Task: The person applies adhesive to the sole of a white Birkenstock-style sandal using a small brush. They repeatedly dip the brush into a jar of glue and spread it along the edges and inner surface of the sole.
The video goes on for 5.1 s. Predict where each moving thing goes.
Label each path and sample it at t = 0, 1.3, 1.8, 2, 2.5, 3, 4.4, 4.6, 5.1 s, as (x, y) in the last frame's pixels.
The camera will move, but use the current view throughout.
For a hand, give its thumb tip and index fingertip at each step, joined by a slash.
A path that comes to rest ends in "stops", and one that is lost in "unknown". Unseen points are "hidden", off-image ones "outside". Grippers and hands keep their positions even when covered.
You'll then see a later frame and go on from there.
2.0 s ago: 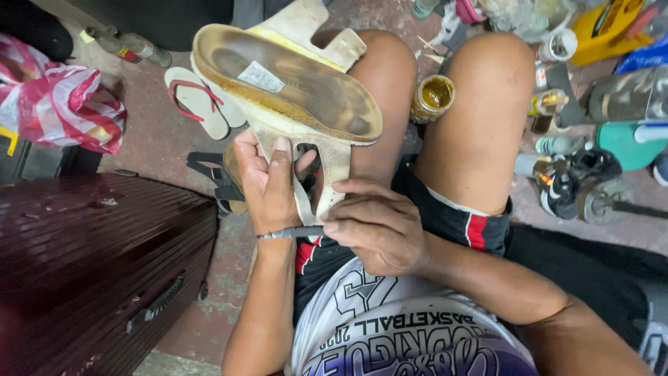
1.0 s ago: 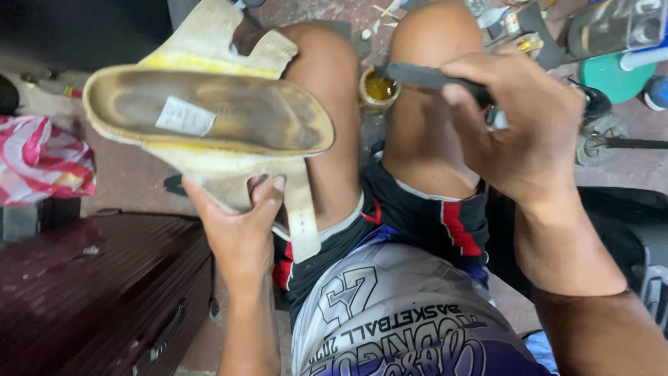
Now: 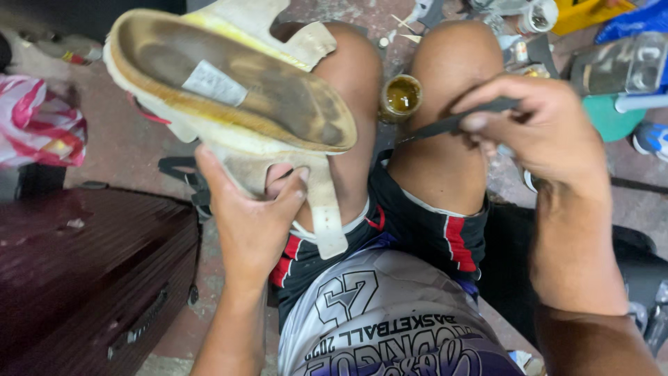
white cork-soled sandal: (234, 89) (260, 75) (257, 75) (258, 78) (245, 60) (252, 66) (248, 68) (241, 62) (250, 67)
flat black glue applicator: (457, 121) (306, 114) (333, 112) (324, 118) (310, 130) (337, 134) (500, 92) (456, 99) (437, 85)
left hand: (300, 172)/(226, 134) (290, 145)/(236, 95) (281, 139)/(234, 94) (286, 139)/(237, 95) (278, 138)/(228, 92) (287, 137)/(238, 95) (275, 149)/(234, 103) (278, 153)/(233, 107) (274, 151)/(239, 113)
right hand: (474, 120)/(469, 110) (330, 127)/(336, 113) (360, 120)/(353, 104) (354, 126)/(348, 108) (316, 136)/(299, 112) (333, 138)/(317, 117) (495, 91)/(528, 68) (458, 101)/(465, 83) (442, 83)/(439, 71)

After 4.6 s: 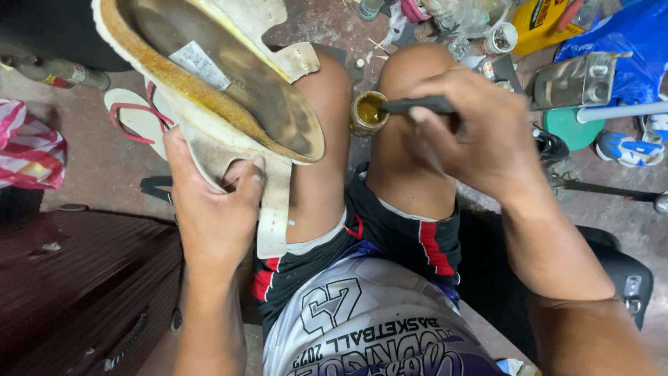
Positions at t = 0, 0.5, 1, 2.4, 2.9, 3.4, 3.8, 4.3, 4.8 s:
white cork-soled sandal: (217, 75) (226, 80) (238, 84) (228, 79) (230, 78) (229, 83) (229, 87) (238, 87) (234, 89)
flat black glue applicator: (420, 106) (405, 95) (490, 99) (316, 135) (307, 130) (314, 144) (313, 144) (325, 133) (418, 99)
left hand: (255, 161)/(210, 117) (251, 159)/(215, 122) (258, 153)/(214, 106) (253, 148)/(213, 110) (251, 149)/(213, 111) (250, 150)/(210, 107) (250, 149)/(212, 114) (252, 148)/(212, 110) (248, 153)/(206, 110)
right hand: (421, 107)/(426, 90) (409, 93)/(405, 83) (514, 106)/(500, 92) (306, 135)/(316, 123) (296, 133)/(311, 118) (306, 148)/(318, 131) (306, 147)/(320, 132) (314, 134)/(326, 123) (420, 101)/(424, 91)

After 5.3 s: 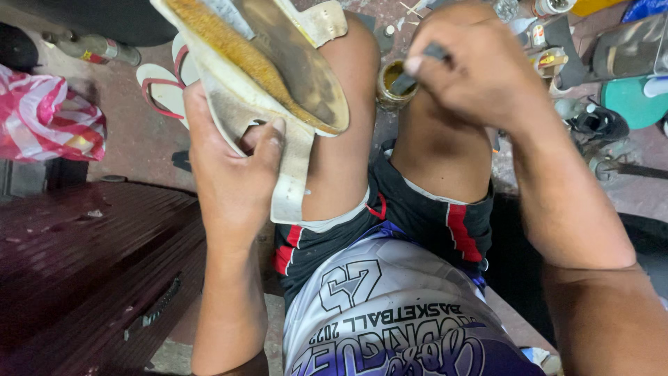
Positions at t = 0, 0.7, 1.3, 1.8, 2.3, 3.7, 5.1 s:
white cork-soled sandal: (261, 54) (283, 69) (276, 67) (273, 63) (268, 64) (286, 111) (268, 90)
flat black glue applicator: (417, 69) (386, 106) (362, 106) (360, 108) (362, 107) (407, 85) (348, 119)
left hand: (275, 121)/(238, 87) (287, 120)/(249, 76) (282, 125)/(242, 83) (282, 121)/(243, 78) (279, 120)/(242, 85) (272, 109)/(231, 73) (270, 130)/(217, 78)
right hand: (411, 63)/(416, 61) (397, 96)/(404, 88) (371, 100)/(383, 90) (369, 108)/(378, 95) (373, 104)/(384, 95) (437, 91)/(444, 86) (366, 127)/(371, 113)

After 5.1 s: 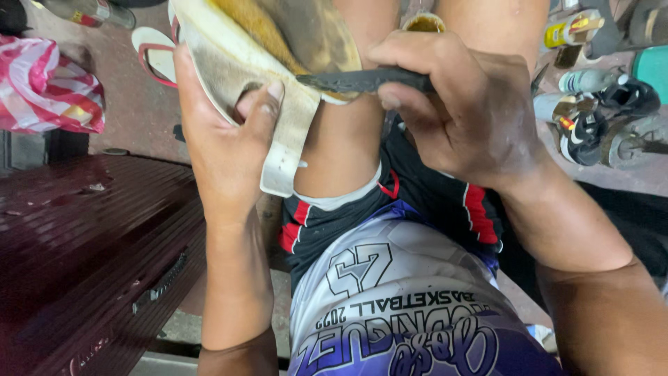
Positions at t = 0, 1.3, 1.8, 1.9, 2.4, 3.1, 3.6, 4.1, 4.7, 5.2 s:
white cork-soled sandal: (271, 47) (217, 13) (226, 8) (227, 6) outside outside (202, 32) (177, 46) (171, 37) (179, 28)
flat black glue applicator: (363, 80) (473, 32) (256, 94) (236, 75) (240, 59) (251, 77) (350, 80) (366, 64) (389, 49) (398, 41)
left hand: (274, 94)/(214, 33) (217, 106)/(215, 82) (219, 103)/(224, 78) (223, 103)/(226, 78) (229, 101)/(233, 77) (217, 98)/(230, 85) (209, 125)/(194, 101) (191, 131)/(166, 110) (182, 127)/(138, 97) (189, 123)/(147, 94)
right hand: (384, 90)/(390, 73) (502, 22)/(494, 7) (322, 119)/(302, 86) (314, 120)/(269, 72) (306, 115)/(260, 65) (318, 94)/(278, 54) (406, 88)/(367, 66) (408, 81)/(377, 55) (422, 69)/(394, 46) (418, 63)/(412, 29)

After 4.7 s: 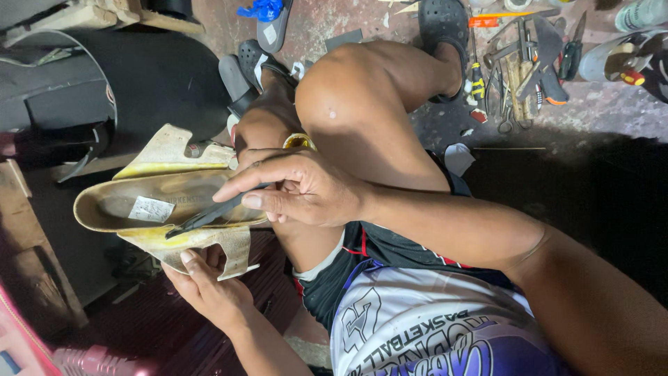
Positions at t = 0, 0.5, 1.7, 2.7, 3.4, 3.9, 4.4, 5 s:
white cork-soled sandal: (172, 205) (172, 201) (171, 195) (173, 189) (173, 191) (175, 188) (179, 190) (182, 190)
flat black glue applicator: (212, 214) (214, 208) (203, 233) (150, 233) (137, 241) (161, 245) (288, 148) (263, 163)
left hand: (184, 256)/(168, 241) (184, 254)/(170, 240) (186, 248)/(195, 230) (191, 245)/(166, 224) (190, 246)/(165, 226) (191, 243)/(167, 223) (197, 246)/(171, 226) (195, 244)/(176, 224)
right hand: (249, 207)/(227, 202) (247, 203)/(224, 194) (236, 241)/(197, 232) (196, 239)/(153, 234) (182, 245)/(137, 240) (211, 244)/(163, 236) (317, 158)/(295, 145) (267, 175)/(272, 146)

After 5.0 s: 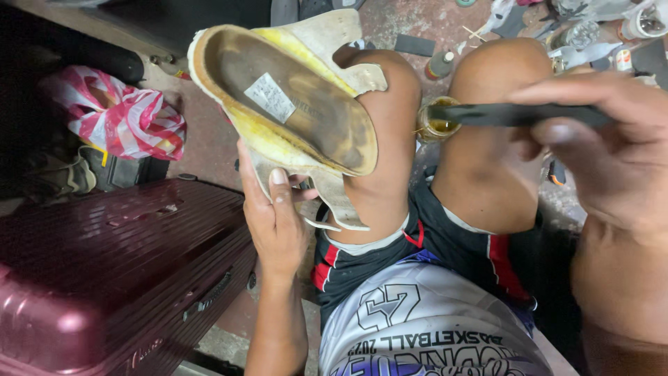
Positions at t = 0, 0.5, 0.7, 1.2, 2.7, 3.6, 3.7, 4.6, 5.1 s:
flat black glue applicator: (517, 115) (526, 139) (572, 122) (475, 153) (305, 154) (291, 153) (304, 158) (329, 163) (309, 156)
right hand: (550, 128)/(527, 102) (616, 165)/(558, 134) (660, 170)/(598, 134) (496, 153)/(478, 147) (352, 177)/(329, 148) (338, 188)/(301, 166) (348, 191)/(311, 167) (384, 179)/(368, 162) (344, 188)/(311, 166)

